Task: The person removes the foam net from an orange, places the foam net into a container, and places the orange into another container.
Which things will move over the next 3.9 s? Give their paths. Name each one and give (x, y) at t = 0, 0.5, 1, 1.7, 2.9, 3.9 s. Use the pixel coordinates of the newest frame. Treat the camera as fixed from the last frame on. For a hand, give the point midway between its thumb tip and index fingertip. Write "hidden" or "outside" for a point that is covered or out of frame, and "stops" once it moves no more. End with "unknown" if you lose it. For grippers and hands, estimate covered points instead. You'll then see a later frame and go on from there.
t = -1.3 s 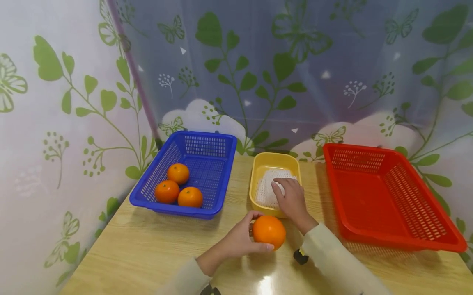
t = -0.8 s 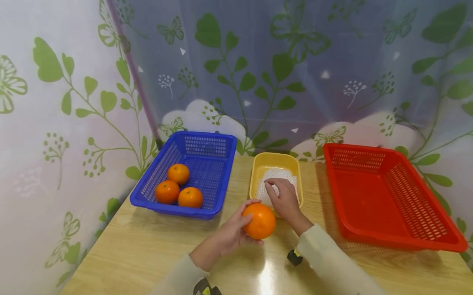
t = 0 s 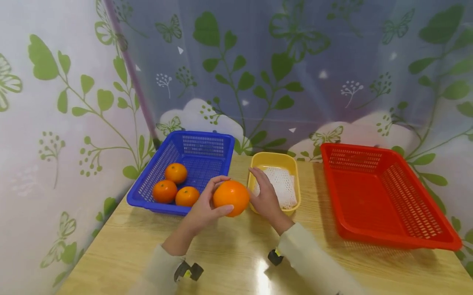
large orange: (231, 198) (210, 181) (194, 170) (191, 170) (195, 174) (202, 176)
left hand: (234, 189) (214, 175) (199, 162) (196, 162) (206, 170) (210, 170)
right hand: (247, 177) (227, 182) (221, 188) (217, 192) stops

